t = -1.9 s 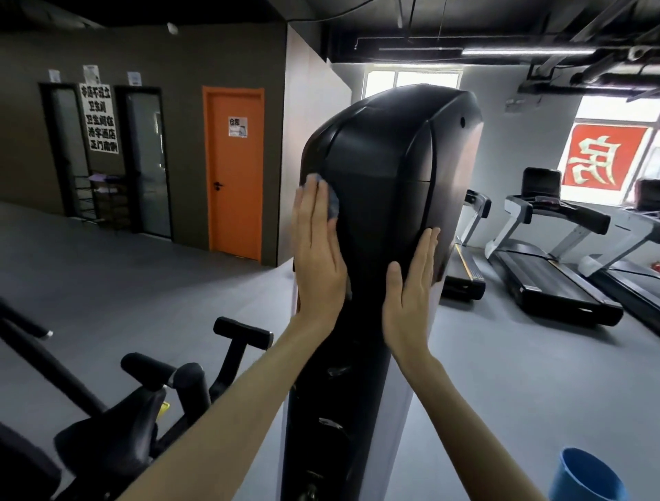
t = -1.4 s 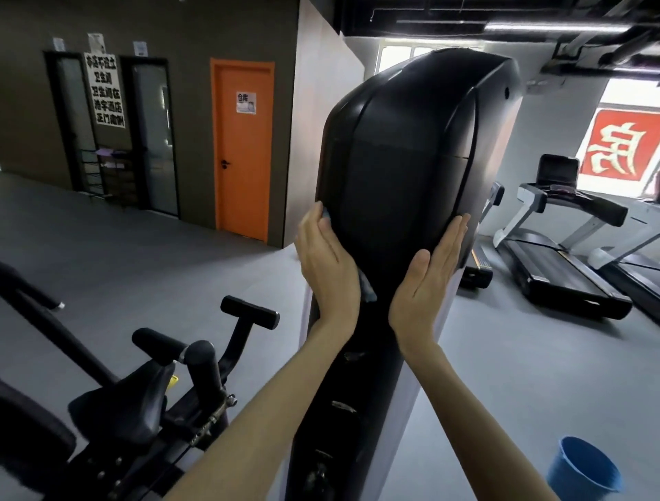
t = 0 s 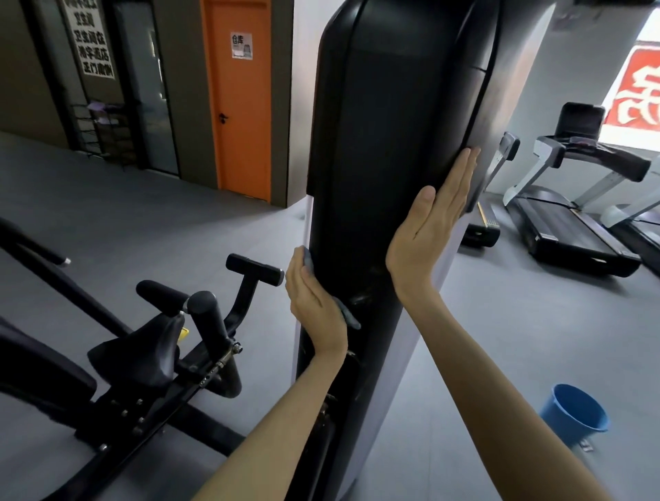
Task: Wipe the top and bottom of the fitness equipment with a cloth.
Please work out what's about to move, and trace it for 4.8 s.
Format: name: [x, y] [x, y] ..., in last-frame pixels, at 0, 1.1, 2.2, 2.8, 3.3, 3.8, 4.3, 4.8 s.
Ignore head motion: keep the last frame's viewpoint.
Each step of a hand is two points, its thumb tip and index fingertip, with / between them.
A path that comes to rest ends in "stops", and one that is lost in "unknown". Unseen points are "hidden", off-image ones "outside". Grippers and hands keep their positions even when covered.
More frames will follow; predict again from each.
blue-grey cleaning cloth: [330, 295] [380, 235] [372, 338] [341, 309] [323, 318] [324, 333] [325, 349] [351, 338]
left hand: [304, 270]/[305, 248] [371, 261]/[410, 237] [355, 347]/[392, 348] [347, 317]/[325, 287] [309, 305]/[296, 288] [302, 322]/[296, 305] [301, 331]/[295, 313] [360, 341]/[332, 320]
right hand: [436, 187]/[466, 159] [439, 283]/[442, 223] [448, 325]/[427, 292] [407, 296]/[421, 262] [395, 293]/[422, 262] [394, 297]/[421, 265] [394, 299]/[420, 266] [400, 355]/[402, 324]

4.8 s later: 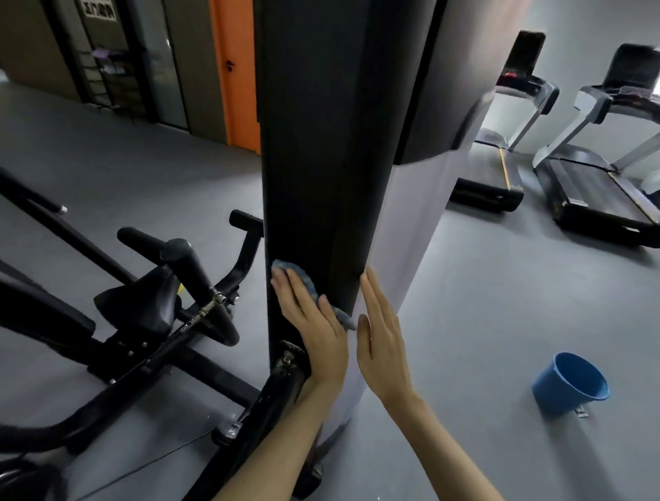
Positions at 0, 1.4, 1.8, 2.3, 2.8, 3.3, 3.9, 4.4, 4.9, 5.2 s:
blue-grey cleaning cloth: [308, 288] [313, 393] [314, 391] [308, 413] [291, 411] [295, 405] [283, 419] [268, 404] [267, 395] [279, 430]
left hand: [319, 291]/[289, 269] [316, 400]/[323, 397] [317, 400]/[322, 394] [307, 419]/[304, 405] [285, 411]/[273, 399] [288, 409]/[274, 395] [282, 418]/[270, 407] [277, 431]/[282, 420] [272, 433]/[274, 418] [271, 433]/[274, 418]
right hand: [361, 309]/[368, 276] [342, 391]/[343, 373] [337, 392]/[341, 382] [337, 391]/[340, 382] [337, 392]/[340, 381] [336, 391]/[338, 382] [290, 422]/[283, 410] [282, 407]/[271, 403] [277, 396]/[269, 395] [288, 429]/[278, 426]

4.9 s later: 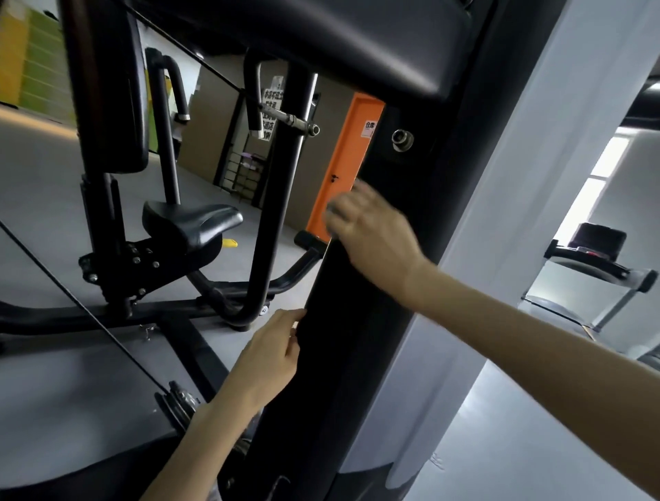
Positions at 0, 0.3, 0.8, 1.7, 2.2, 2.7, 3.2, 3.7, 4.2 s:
blue-grey cleaning cloth: [333, 214] [324, 294] [318, 324] [274, 359] [264, 387] [255, 416] [238, 465] hidden hidden
left hand: [293, 332]/[310, 306] [292, 330]/[309, 306] [289, 350]/[306, 318] [236, 458]/[266, 407] [159, 499]/[189, 461] outside outside outside outside
right hand: [348, 226]/[336, 221] [340, 299]/[324, 286] [332, 333]/[316, 318] [291, 397]/[278, 365] [244, 474]/[229, 437] [275, 444]/[257, 417] outside/[243, 469] outside outside

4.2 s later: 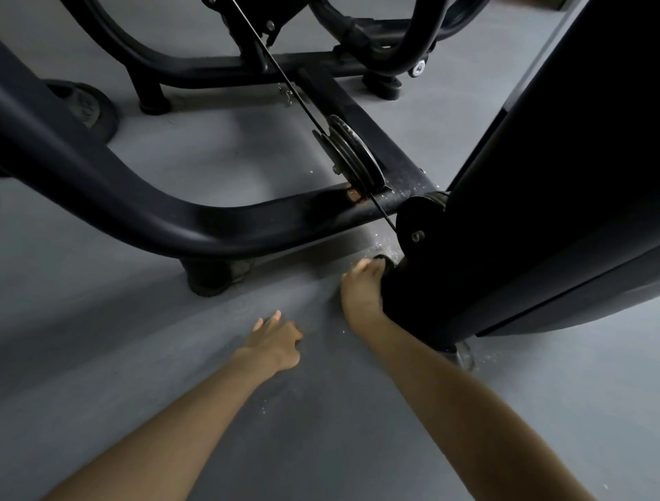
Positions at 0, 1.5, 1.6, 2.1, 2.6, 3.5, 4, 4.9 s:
blue-grey cleaning cloth: hidden [422, 375] [417, 376] [408, 277] [494, 195] [513, 313] [621, 220] [552, 278]
left hand: [285, 343]/[302, 328] [343, 383]/[353, 363] [349, 384]/[353, 365] [330, 391]/[355, 364] [338, 385]/[355, 362] [422, 319]/[469, 252] [423, 304]/[484, 243] [452, 320]/[476, 244]
right hand: [362, 278]/[365, 262] [433, 413]/[426, 360] [444, 419]/[423, 357] [413, 324]/[392, 286] [524, 235]/[495, 203] [528, 337]/[522, 295] [659, 241]/[650, 204] [596, 278]/[561, 272]

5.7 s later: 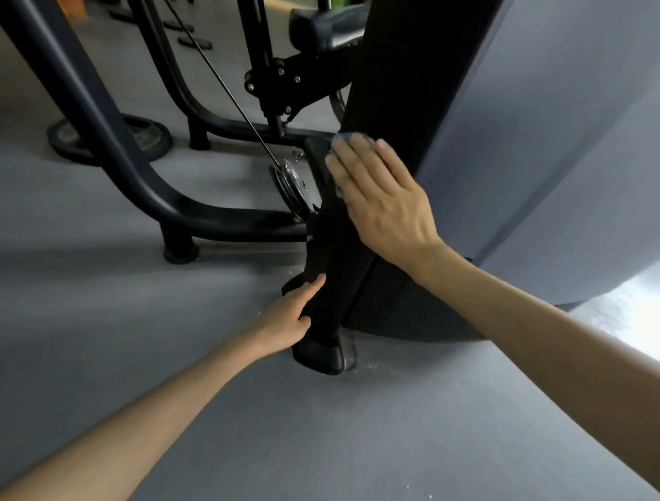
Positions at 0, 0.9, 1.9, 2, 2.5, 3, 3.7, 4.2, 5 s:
blue-grey cleaning cloth: [345, 147] [372, 289] [366, 313] [378, 288] [419, 259] [408, 251] [393, 274] [415, 329] [510, 319]
left hand: [308, 315]/[325, 271] [321, 316]/[338, 262] [341, 328]/[358, 265] [340, 325]/[357, 264] [349, 317]/[342, 258] [347, 320]/[357, 260] [354, 326]/[362, 264] [364, 338]/[384, 279] [443, 355]/[481, 298]
right hand: [354, 185]/[340, 147] [400, 300]/[368, 295] [405, 322]/[374, 319] [412, 295]/[382, 289] [448, 277]/[418, 266] [437, 260]/[409, 249] [421, 285]/[394, 275] [442, 324]/[416, 325] [533, 317]/[508, 316]

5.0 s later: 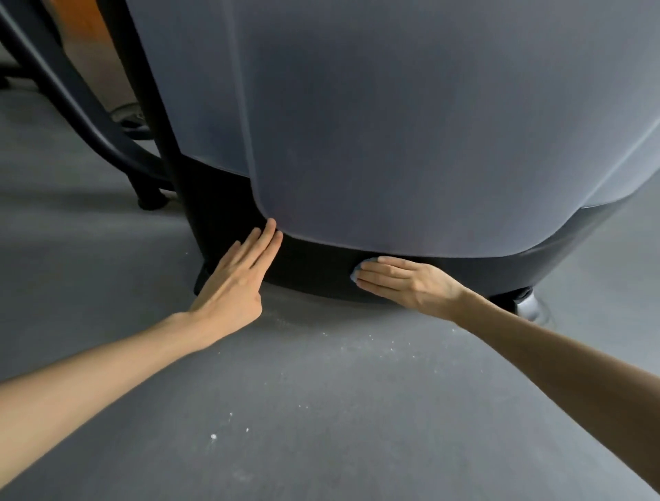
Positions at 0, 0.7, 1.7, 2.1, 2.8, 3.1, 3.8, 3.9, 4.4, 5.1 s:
blue-grey cleaning cloth: [361, 271] [344, 262] [534, 261] [587, 237] [569, 232] [587, 231] [548, 267] [527, 291] [528, 288] [555, 241]
left hand: [249, 283]/[274, 225] [284, 315]/[309, 248] [431, 287]/[483, 238] [425, 281]/[484, 236] [431, 293]/[483, 238] [429, 292]/[483, 238] [433, 286]/[486, 238] [433, 287]/[486, 238] [433, 286]/[485, 236] [427, 287]/[482, 238]
right hand: [390, 272]/[360, 267] [379, 270]/[348, 260] [547, 267]/[565, 244] [598, 248]/[609, 223] [560, 232]/[588, 215] [588, 228]/[606, 214] [565, 260]/[581, 243] [546, 276]/[557, 264] [557, 269]/[565, 259] [550, 246]/[569, 228]

